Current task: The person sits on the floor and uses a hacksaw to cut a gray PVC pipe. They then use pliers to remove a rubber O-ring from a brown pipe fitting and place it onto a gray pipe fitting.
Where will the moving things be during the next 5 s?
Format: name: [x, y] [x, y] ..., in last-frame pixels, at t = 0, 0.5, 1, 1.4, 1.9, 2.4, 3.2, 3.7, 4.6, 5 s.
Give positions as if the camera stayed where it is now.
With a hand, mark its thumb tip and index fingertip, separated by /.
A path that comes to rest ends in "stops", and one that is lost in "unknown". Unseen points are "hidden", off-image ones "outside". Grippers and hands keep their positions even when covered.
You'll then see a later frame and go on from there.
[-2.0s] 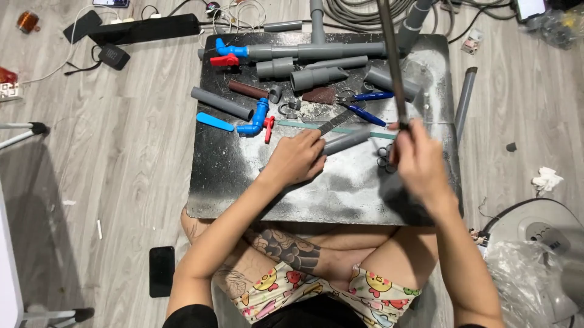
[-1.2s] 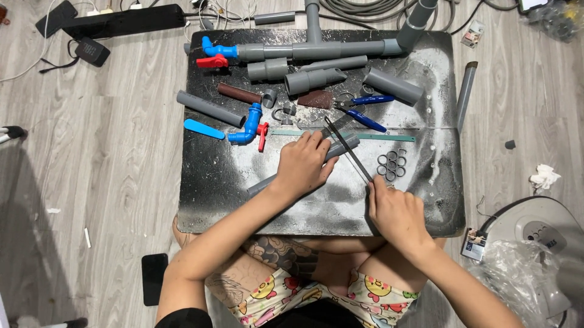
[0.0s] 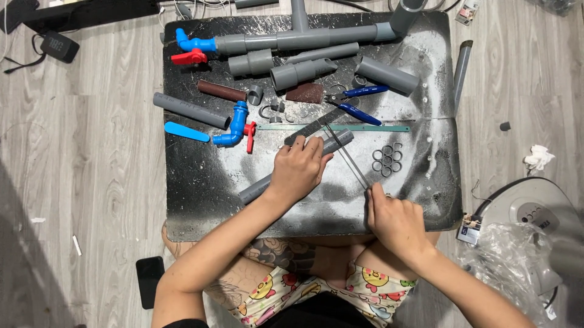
hacksaw with black handle: [352, 164] [347, 150] [351, 160] [355, 165] [345, 148] [354, 160] [340, 138] [356, 166] [366, 140] [354, 163]
long gray PVC pipe: [297, 168] [308, 175] [304, 169] [306, 169] [307, 170] [308, 170] [307, 169] [307, 169] [303, 172] [298, 170]
left hand: [330, 154]/[319, 141] [342, 163]/[332, 158] [340, 157]/[325, 151] [339, 157]/[327, 153] [341, 157]/[326, 151] [341, 159]/[329, 151] [340, 157]/[328, 149] [340, 157]/[327, 152] [338, 161]/[325, 145] [330, 159]/[321, 141]
right hand: [370, 197]/[376, 200] [359, 177]/[365, 175] [368, 191]/[370, 179] [374, 204]/[380, 198] [357, 174]/[363, 174] [372, 197]/[374, 181] [358, 170]/[360, 161] [368, 205]/[376, 206] [384, 177]/[386, 178] [372, 197]/[378, 196]

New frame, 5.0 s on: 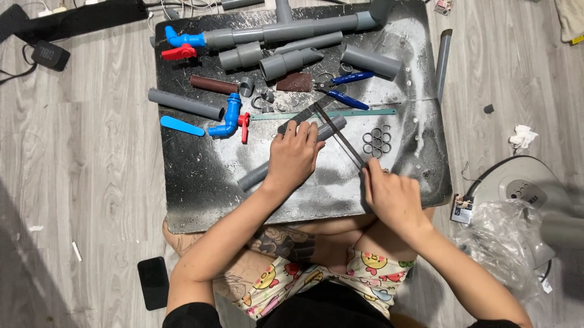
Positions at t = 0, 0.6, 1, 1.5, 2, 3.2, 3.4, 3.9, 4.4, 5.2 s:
hacksaw with black handle: [345, 143] [335, 127] [329, 118] [331, 115] [341, 136] [340, 127] [351, 136] [339, 113] [343, 128] [346, 134]
right hand: [364, 173]/[370, 173] [350, 167]/[357, 171] [346, 155]/[353, 156] [350, 158]/[354, 156] [359, 182]/[362, 181] [351, 170]/[355, 166] [363, 183]/[368, 173] [345, 157]/[350, 158] [352, 172]/[355, 171] [358, 184]/[366, 180]

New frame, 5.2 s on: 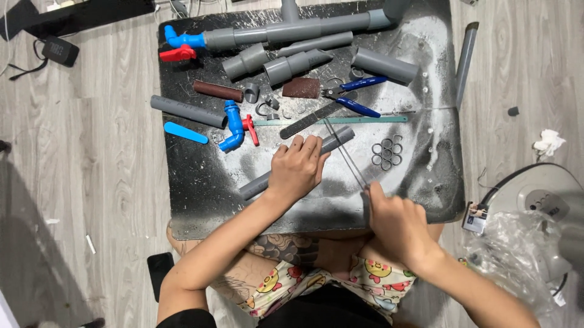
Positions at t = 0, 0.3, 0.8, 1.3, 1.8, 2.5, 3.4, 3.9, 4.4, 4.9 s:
hacksaw with black handle: [350, 162] [347, 153] [378, 166] [378, 77] [379, 67] [367, 137] stops
left hand: [326, 153]/[318, 141] [328, 152]/[318, 140] [332, 154]/[321, 139] [325, 111]/[317, 112] [292, 100]/[301, 88] [279, 90]/[277, 66] [285, 95]/[278, 71] [296, 94]/[294, 95] [292, 105]/[301, 81] [291, 102]/[300, 79]
right hand: [364, 203]/[373, 198] [357, 185]/[362, 174] [363, 166]/[371, 168] [381, 89]/[391, 76] [388, 93]/[393, 77] [383, 120]/[387, 115] [351, 98]/[354, 86] [350, 97]/[343, 100] [349, 98]/[344, 104] [353, 96]/[348, 100]

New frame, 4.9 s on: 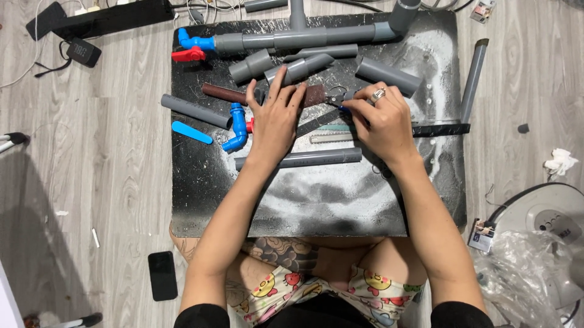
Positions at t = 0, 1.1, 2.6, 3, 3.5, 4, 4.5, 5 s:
flat brown sandpaper piece: [313, 96] [311, 94] [322, 107] [321, 100] [320, 100] [319, 94] [314, 96] [304, 87]
small gray PVC ring piece: [349, 96] [353, 95] [361, 87] [327, 115] [333, 109] [356, 95] [335, 108] [340, 96]
gray stepped fitting with slanted tip: [298, 70] [295, 83] stops
left hand: [294, 107]/[304, 86] [294, 104]/[303, 100] [308, 113]/[312, 98] [308, 111]/[308, 89] [305, 108]/[302, 85] [308, 107]/[308, 95] [305, 109]/[314, 106] [287, 107]/[296, 96]
right hand: [354, 103]/[348, 107] [358, 102]/[351, 102] [359, 91]/[376, 74] [326, 120]/[331, 106] [332, 113]/[341, 101] [352, 98]/[367, 84] [336, 115]/[328, 116] [354, 98]/[346, 89]

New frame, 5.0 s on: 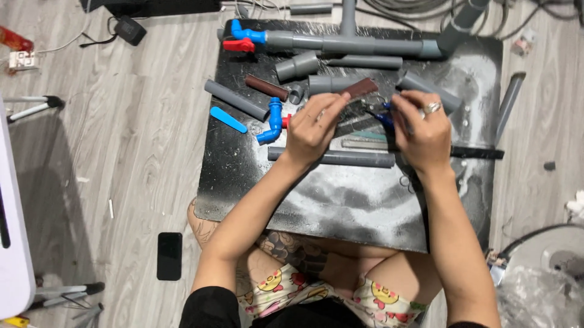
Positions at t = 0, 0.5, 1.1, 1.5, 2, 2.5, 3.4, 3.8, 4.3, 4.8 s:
flat brown sandpaper piece: [360, 89] [371, 98] [349, 95] [345, 94] [351, 88] [351, 89] [392, 106] [384, 112] [375, 113] [389, 109]
small gray PVC ring piece: [387, 104] [367, 123] [349, 108] [350, 108] [356, 103] [357, 105] [316, 84] [236, 63] [266, 66] [352, 106]
left hand: [336, 107]/[347, 97] [341, 111]/[363, 94] [345, 109]/[346, 108] [348, 113]/[348, 105] [350, 108]/[351, 105] [351, 106]/[350, 103] [324, 92]/[323, 97] [236, 71]/[238, 69] [270, 72]/[270, 70] [349, 111]/[349, 110]
right hand: [400, 107]/[395, 98] [365, 129]/[370, 122] [400, 115]/[397, 113] [424, 100]/[423, 110] unknown

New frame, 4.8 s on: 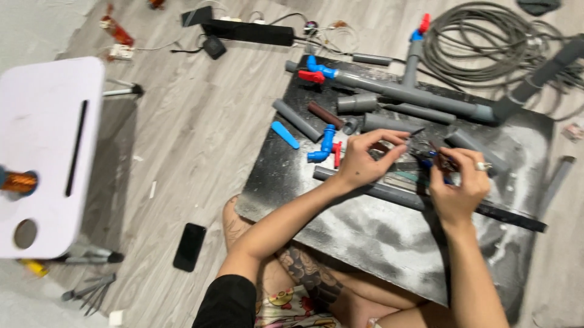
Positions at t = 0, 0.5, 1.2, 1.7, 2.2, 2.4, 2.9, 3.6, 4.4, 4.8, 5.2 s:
flat brown sandpaper piece: [439, 153] [430, 163] [424, 163] [431, 162] [436, 161] [443, 162] [440, 161] [431, 151] [422, 155] [416, 156] [425, 151]
small gray PVC ring piece: [408, 143] [410, 146] [412, 151] [410, 144] [417, 148] [421, 154] [418, 151] [416, 149] [411, 150] [409, 150] [417, 151]
left hand: [404, 147]/[404, 146] [407, 152]/[408, 151] [412, 158]/[413, 149] [406, 148]/[413, 153] [412, 156]/[414, 148] [416, 162]/[420, 147] [413, 156]/[414, 153] [416, 157]/[418, 138] [414, 154]/[413, 140] [413, 155]/[413, 141] [416, 157]/[417, 141]
right hand: [440, 157]/[445, 150] [430, 166]/[436, 163] [419, 161]/[430, 166] [425, 161]/[436, 167] [431, 155]/[440, 158] [436, 160]/[448, 167] [446, 165]/[449, 163] [421, 165]/[437, 155] [426, 161]/[424, 153] [406, 173]/[421, 155] [410, 168]/[423, 153]

